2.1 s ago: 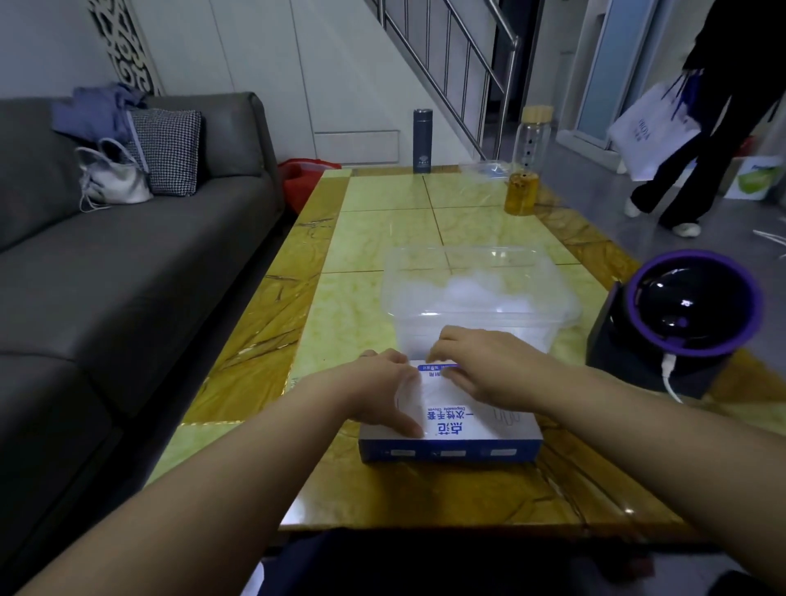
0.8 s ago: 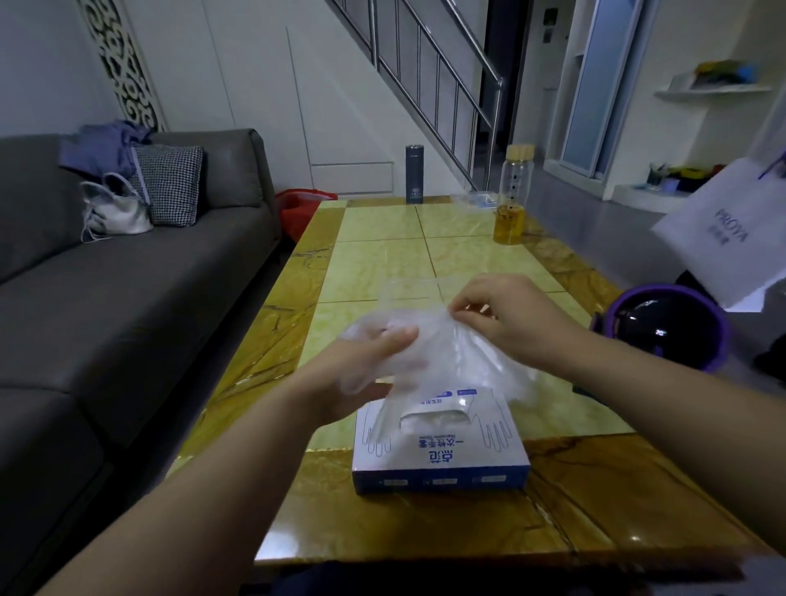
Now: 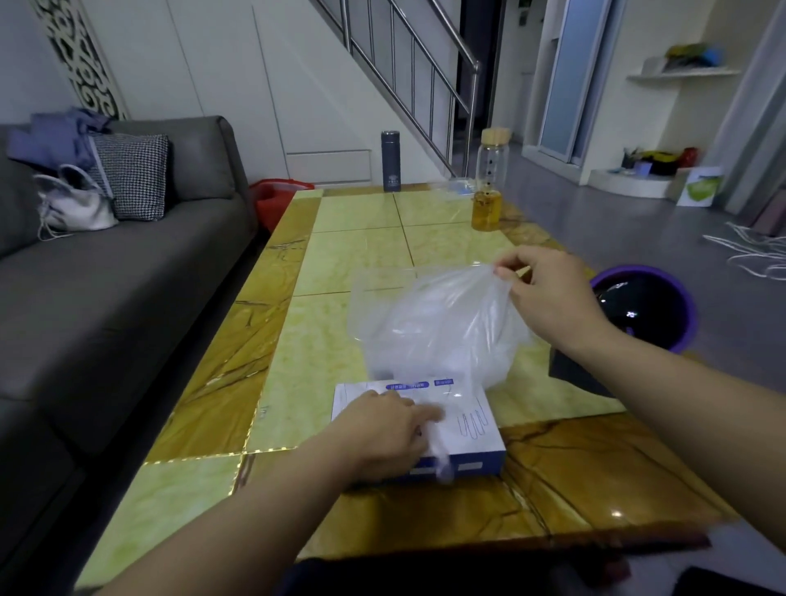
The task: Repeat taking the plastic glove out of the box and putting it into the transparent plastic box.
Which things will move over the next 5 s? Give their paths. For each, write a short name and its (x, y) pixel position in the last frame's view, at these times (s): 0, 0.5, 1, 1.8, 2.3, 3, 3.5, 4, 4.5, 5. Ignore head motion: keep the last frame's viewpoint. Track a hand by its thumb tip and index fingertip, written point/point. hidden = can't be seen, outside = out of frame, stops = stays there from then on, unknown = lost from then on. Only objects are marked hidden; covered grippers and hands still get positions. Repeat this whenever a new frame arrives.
clear plastic glove: (448, 322) (422, 312) (369, 283) (372, 230) (437, 307) (435, 331) (425, 331) hidden hidden hidden
clear plastic glove: (437, 436) (404, 424) (404, 424) (404, 424) (404, 424) (404, 424) (404, 424) (404, 424) (412, 421) (405, 391)
left hand: (421, 424)/(442, 398) (407, 356)/(420, 319) (360, 255)/(374, 251) (322, 225)/(331, 221) (413, 319)/(422, 292) (418, 348)/(409, 334) (398, 329)/(377, 330) (364, 296)/(371, 288) (401, 437)/(405, 379) (383, 365)/(371, 291)
right hand: (499, 264)/(489, 269) (454, 250)/(442, 254) (462, 260)/(469, 268) (434, 250)/(414, 196) (472, 312)/(451, 269) (465, 371)/(440, 308) (466, 369)/(442, 323) (423, 351)/(410, 348) (438, 400)/(444, 402) (437, 296)/(438, 302)

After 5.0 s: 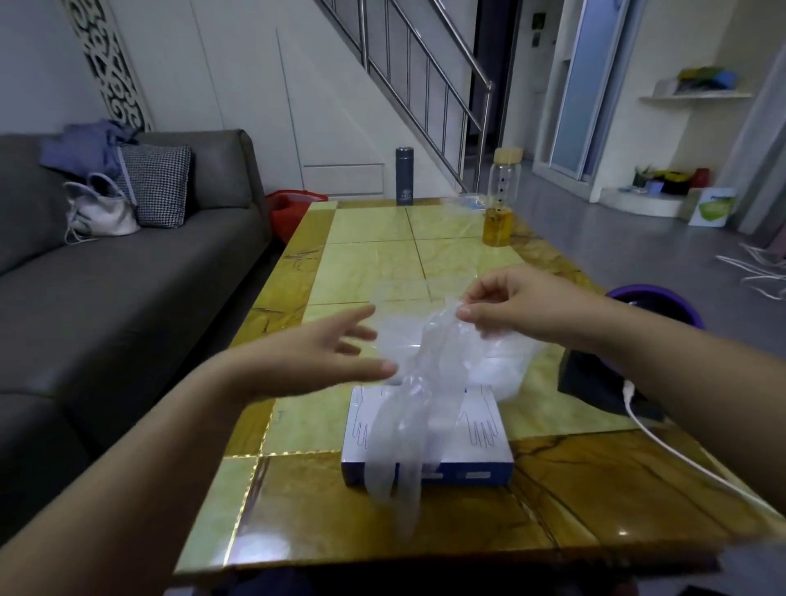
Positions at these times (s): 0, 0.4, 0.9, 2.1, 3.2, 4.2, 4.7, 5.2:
clear plastic glove: (420, 399) (443, 370) (437, 333) (453, 317) (448, 344) hidden hidden hidden
left hand: (403, 373)/(389, 303) (446, 361)/(438, 309) (403, 269)/(389, 245) (440, 323)/(439, 317) (428, 358)/(429, 355) (398, 435)/(403, 390) (400, 454)/(401, 398) (401, 453)/(401, 397)
right hand: (453, 310)/(453, 316) (452, 295)/(442, 268) (473, 289)/(454, 249) (490, 315)/(468, 291) (468, 377)/(456, 330) (432, 423)/(400, 415) (426, 422)/(425, 425) (413, 414)/(401, 397)

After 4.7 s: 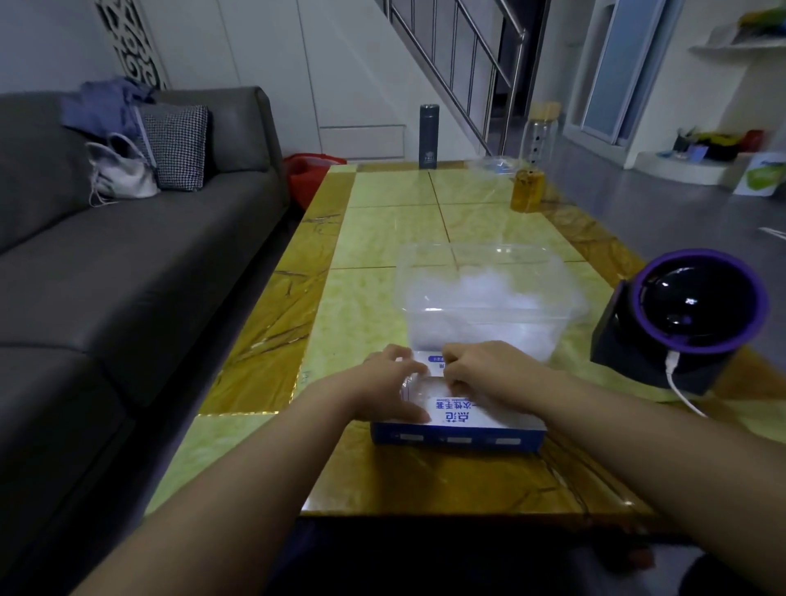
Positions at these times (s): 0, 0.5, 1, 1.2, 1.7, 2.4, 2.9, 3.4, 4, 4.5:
clear plastic glove: hidden hidden (447, 307) (453, 294) (436, 271) (438, 240) (485, 282) (479, 306) (479, 305) hidden
left hand: (429, 415)/(429, 361) (429, 415)/(429, 361) (443, 399)/(423, 337) (455, 326)/(468, 316) (419, 238)/(428, 219) (356, 233)/(347, 226) (453, 300)/(464, 280) (448, 311)/(464, 306) (448, 314)/(434, 318) (434, 276)/(436, 274)
right hand: (455, 386)/(453, 389) (444, 377)/(430, 361) (483, 223)/(479, 226) (492, 227)/(484, 229) (480, 265)/(482, 216) (498, 257)/(508, 215) (511, 305)/(513, 264) (490, 339)/(483, 289) (504, 348)/(485, 284) (472, 303)/(462, 295)

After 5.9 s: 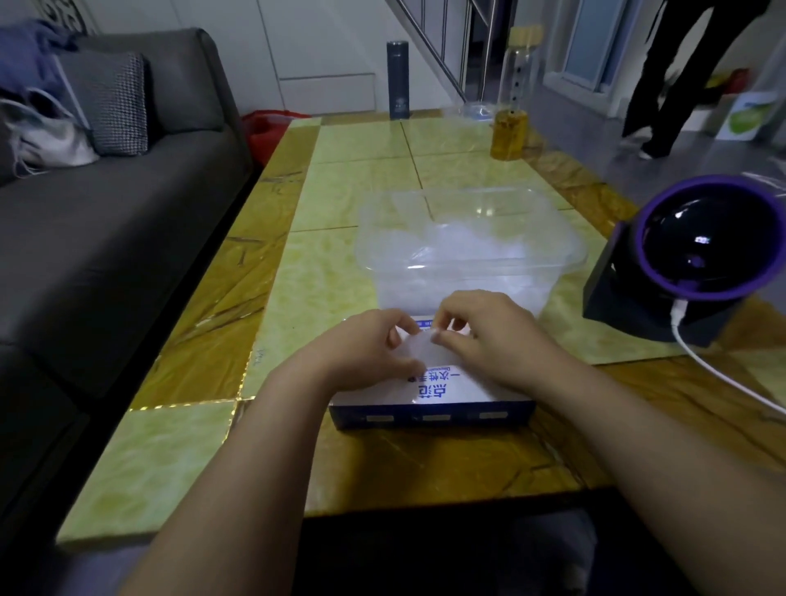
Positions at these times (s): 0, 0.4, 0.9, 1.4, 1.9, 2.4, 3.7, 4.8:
clear plastic glove: (424, 347) (439, 304) (430, 286) (445, 293) (479, 248) (440, 236) (442, 251) (441, 293)
left hand: (428, 362)/(423, 329) (435, 363)/(423, 334) (390, 274)/(394, 253) (384, 276)/(387, 255) (348, 263)/(342, 246) (404, 136)/(426, 200) (437, 205)/(454, 173) (435, 265)/(414, 261)
right hand: (426, 329)/(433, 335) (453, 231)/(439, 237) (468, 266)/(462, 230) (500, 259)/(486, 260) (608, 196)/(591, 205) (504, 128)/(498, 133) (478, 238)/(478, 181) (487, 303)/(458, 248)

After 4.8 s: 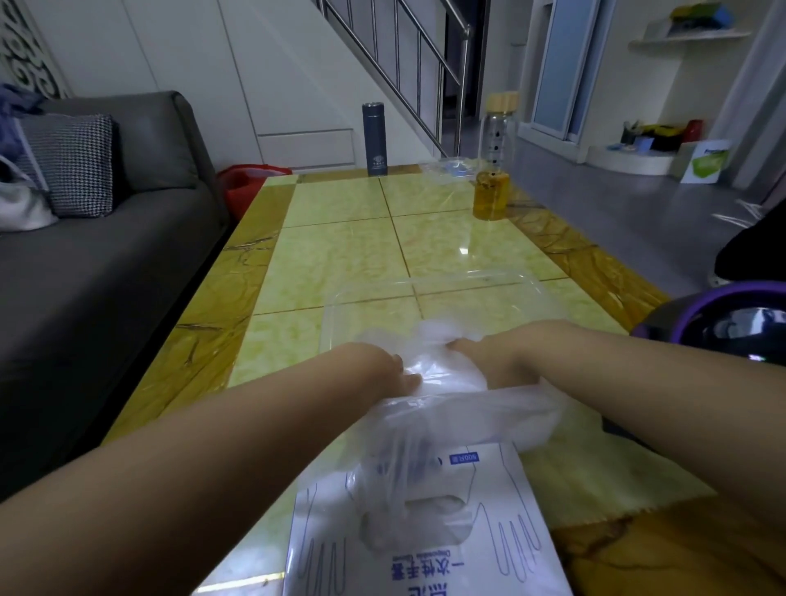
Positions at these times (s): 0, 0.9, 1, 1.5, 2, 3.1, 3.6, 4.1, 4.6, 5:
clear plastic glove: (430, 399) (419, 431) (430, 434) (427, 299) (445, 398) (370, 378) (458, 340) (438, 353) (432, 364) (423, 357)
left hand: (420, 370)/(395, 357) (370, 339)/(376, 333) (405, 399)/(396, 365) (355, 268)/(360, 282) (378, 375)/(403, 327) (275, 269)/(270, 228) (422, 363)/(416, 325) (415, 381)/(423, 351) (411, 383)/(404, 361) (387, 352)/(384, 346)
right hand: (485, 411)/(447, 337) (435, 409)/(451, 384) (457, 425)/(460, 395) (472, 239)/(489, 251) (459, 296)/(437, 254) (459, 333)/(406, 236) (502, 355)/(483, 301) (448, 381)/(432, 322) (470, 423)/(434, 323) (468, 413)/(437, 325)

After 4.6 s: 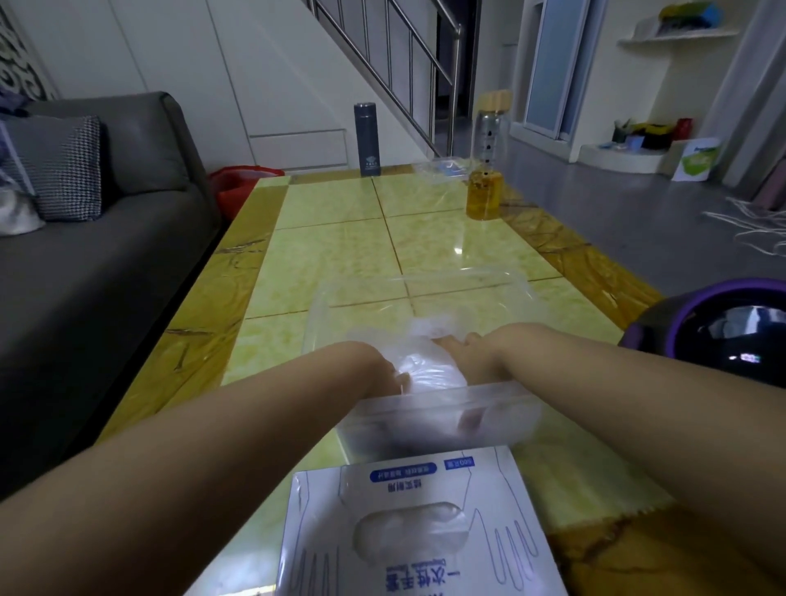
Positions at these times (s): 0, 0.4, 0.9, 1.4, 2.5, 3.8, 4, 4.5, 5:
clear plastic glove: hidden hidden hidden hidden (392, 365) (349, 370) (296, 324) (396, 355) (451, 329)
left hand: (406, 386)/(399, 364) (380, 356)/(377, 349) (378, 531)/(386, 478) outside/(381, 483) (414, 582)/(383, 440) (227, 335)/(264, 339) (113, 293)/(135, 311) (163, 262)/(118, 193) (414, 385)/(419, 339)
right hand: (466, 426)/(429, 325) (464, 416)/(432, 327) (447, 527)/(404, 519) (422, 518)/(416, 522) (442, 278)/(445, 289) (516, 311)/(492, 249) (465, 275)/(426, 169) (466, 346)/(451, 260) (497, 351)/(482, 296)

